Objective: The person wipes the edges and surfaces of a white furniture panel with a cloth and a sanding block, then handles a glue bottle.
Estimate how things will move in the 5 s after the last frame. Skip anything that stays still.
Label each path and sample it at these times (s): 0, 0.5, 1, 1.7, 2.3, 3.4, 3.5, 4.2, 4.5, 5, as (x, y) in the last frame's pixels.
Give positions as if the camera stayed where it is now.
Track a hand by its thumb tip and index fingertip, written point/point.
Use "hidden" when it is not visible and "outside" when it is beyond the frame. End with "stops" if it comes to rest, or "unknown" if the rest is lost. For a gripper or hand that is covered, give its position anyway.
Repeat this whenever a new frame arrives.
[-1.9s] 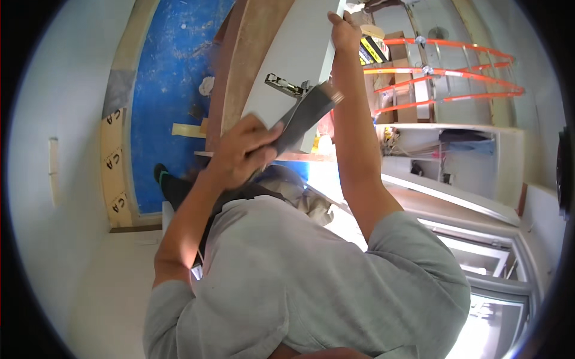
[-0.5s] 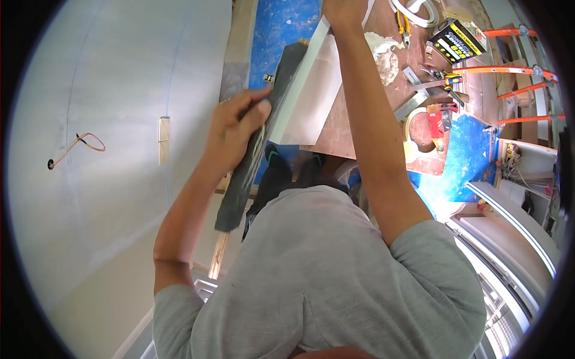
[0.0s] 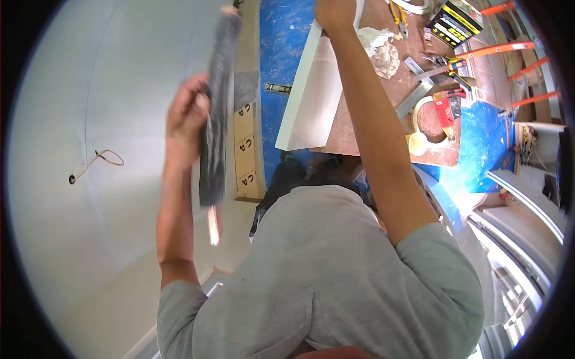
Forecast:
white cabinet door panel with hinges: (316, 63) (337, 41) (326, 31) (329, 5) (334, 11) (327, 18) (324, 2) outside outside outside
long wooden sanding block with dark sandpaper: (216, 126) (316, 24) (355, 31) (366, 43) (348, 83) outside (359, 34) (369, 32) (360, 10) (380, 23)
left hand: (215, 97)/(218, 73) (317, 33)/(323, 11) (345, 46)/(356, 20) (358, 54)/(375, 32) (339, 94)/(364, 86) (348, 13)/outside (343, 42)/(358, 24) (360, 40)/(371, 20) (358, 24)/(365, 6) (368, 33)/(375, 13)
right hand: outside (348, 13)/(349, 13) (325, 118)/(353, 109) (347, 138)/(374, 139) (347, 145)/(370, 152) (345, 133)/(367, 145) (347, 125)/(367, 136) (352, 89)/(378, 88) (363, 72)/(387, 62) (369, 81)/(383, 58)

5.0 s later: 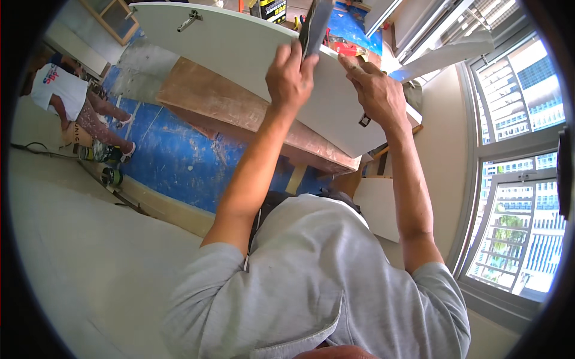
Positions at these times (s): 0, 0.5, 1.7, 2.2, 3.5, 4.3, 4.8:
white cabinet door panel with hinges: (252, 54) (254, 52) (258, 49) (271, 56) (281, 65) (271, 62) (273, 64)
long wooden sanding block with dark sandpaper: (307, 45) (295, 39) (291, 47) (332, 60) (353, 89) (317, 79) (342, 86)
left hand: (310, 59)/(296, 43) (297, 50)/(281, 41) (307, 57)/(294, 44) (341, 77)/(328, 59) (352, 98)/(349, 77) (329, 93)/(321, 76) (342, 95)/(332, 83)
right hand: (355, 78)/(342, 58) (356, 79)/(342, 60) (357, 79)/(357, 71) (382, 95)/(380, 81) (386, 106)/(386, 74) (384, 110)/(390, 71) (384, 111)/(387, 70)

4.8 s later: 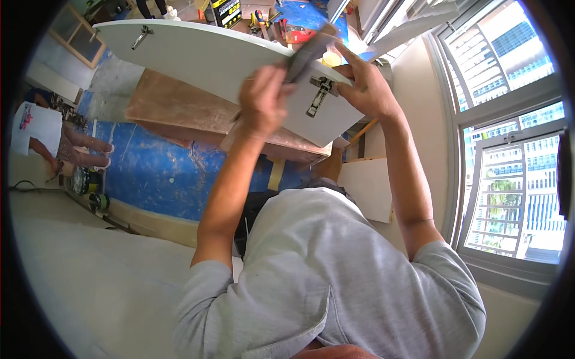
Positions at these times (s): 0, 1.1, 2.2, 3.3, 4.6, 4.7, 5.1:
white cabinet door panel with hinges: (220, 61) (201, 64) (195, 59) (244, 71) (219, 67) (214, 67) (215, 56)
long wooden sanding block with dark sandpaper: (292, 70) (194, 42) (186, 104) (184, 92) (184, 92) (184, 92) (191, 120)
left hand: (292, 79)/(281, 69) (208, 52)/(202, 50) (178, 94)/(167, 102) (246, 55)/(250, 36) (274, 69)/(279, 55) (280, 70)/(284, 55) (289, 71)/(294, 60)
right hand: (340, 88)/(339, 46) (340, 92)/(335, 71) (289, 72)/(290, 54) (412, 145)/(412, 135) (303, 113)/(310, 99) (219, 121)/(229, 98) (194, 108)/(198, 102)

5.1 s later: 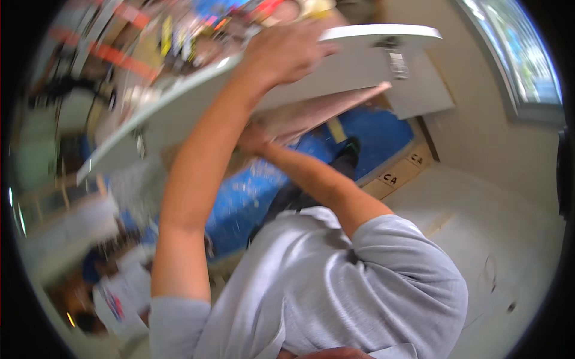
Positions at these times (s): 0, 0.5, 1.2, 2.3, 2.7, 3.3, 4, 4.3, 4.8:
white cabinet door panel with hinges: (243, 90) (288, 67) (354, 35) (301, 75) (288, 75) (277, 78) (272, 86) (273, 85) (278, 85)
long wooden sanding block with dark sandpaper: (244, 153) (375, 170) (430, 44) (453, 73) (450, 77) (452, 73) (454, 75) stops
left hand: (335, 49)/(322, 33) (317, 42)/(316, 17) (364, 28)/(386, 12) (391, 55)/(424, 43) (393, 53)/(422, 38) (406, 61)/(424, 40) (409, 70)/(419, 38) (407, 68)/(417, 37) (400, 55)/(423, 40)
right hand: (237, 142)/(234, 134) (387, 187)/(382, 172) (440, 64)/(427, 47) (441, 45)/(429, 34) (440, 45)/(427, 35) (439, 36)/(424, 27) (441, 32)/(427, 22) (442, 37)/(427, 25) (437, 42)/(424, 31)

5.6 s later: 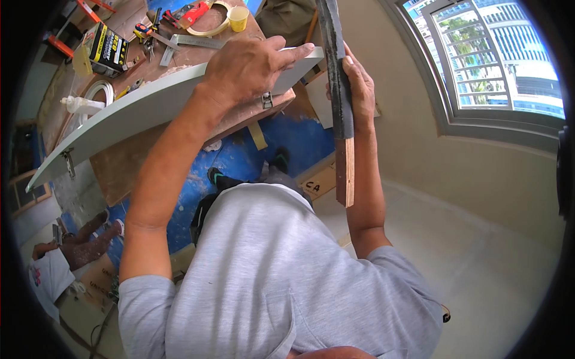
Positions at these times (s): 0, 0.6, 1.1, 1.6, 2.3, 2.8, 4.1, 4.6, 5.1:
white cabinet door panel with hinges: (155, 106) (156, 104) (158, 102) (158, 103) (153, 110) (155, 110) (177, 100) (217, 83) (182, 91)
long wooden sanding block with dark sandpaper: (341, 94) (329, 64) (327, 50) (329, 49) (317, 56) (324, 42) (308, 52) (334, 97) (287, 61)
left hand: (282, 65)/(310, 48) (281, 56)/(312, 42) (278, 59)/(312, 42) (281, 58)/(318, 41) (284, 51)/(310, 38) (284, 56)/(309, 42) (279, 55)/(309, 38) (270, 57)/(294, 30) (284, 80)/(290, 53)
right hand: (348, 58)/(340, 43) (328, 67)/(338, 40) (323, 62)/(332, 32) (319, 69)/(324, 54) (314, 68)/(321, 45) (314, 70)/(324, 45) (309, 75)/(316, 50) (337, 97)/(345, 86) (300, 67)/(294, 52)

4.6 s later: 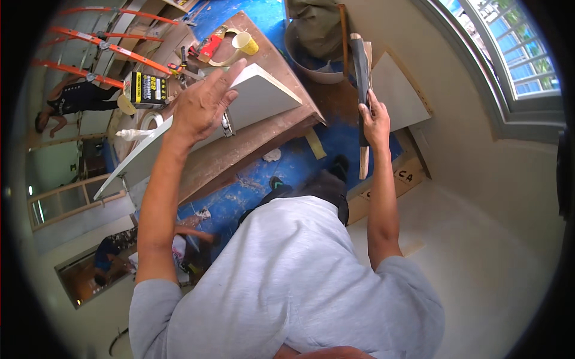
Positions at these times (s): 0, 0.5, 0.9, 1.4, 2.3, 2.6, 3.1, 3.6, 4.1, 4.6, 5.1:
white cabinet door panel with hinges: (184, 135) (165, 145) (152, 152) (176, 134) (186, 127) (192, 120) (194, 114) (171, 141) (165, 146) stops
long wooden sanding block with dark sandpaper: (363, 103) (299, 75) (305, 80) (312, 88) stops
left hand: (234, 93)/(244, 61) (250, 112)/(246, 85) (258, 97)/(254, 75) (254, 54)/(250, 47) (261, 53)/(262, 42) (254, 52)/(266, 49) (261, 53)/(267, 45) (254, 57)/(249, 57) (253, 58)/(244, 56) (213, 84)/(205, 74) (174, 118)/(165, 108)
right hand: (360, 105)/(369, 89) (305, 80)/(298, 66) (249, 72)/(244, 60) (272, 28)/(282, 22) (278, 19)/(280, 16) (287, 20)/(302, 24) (297, 13)/(310, 18) (291, 50)/(279, 41) (248, 35)/(245, 32) (262, 35)/(260, 39) (265, 39)/(263, 42)

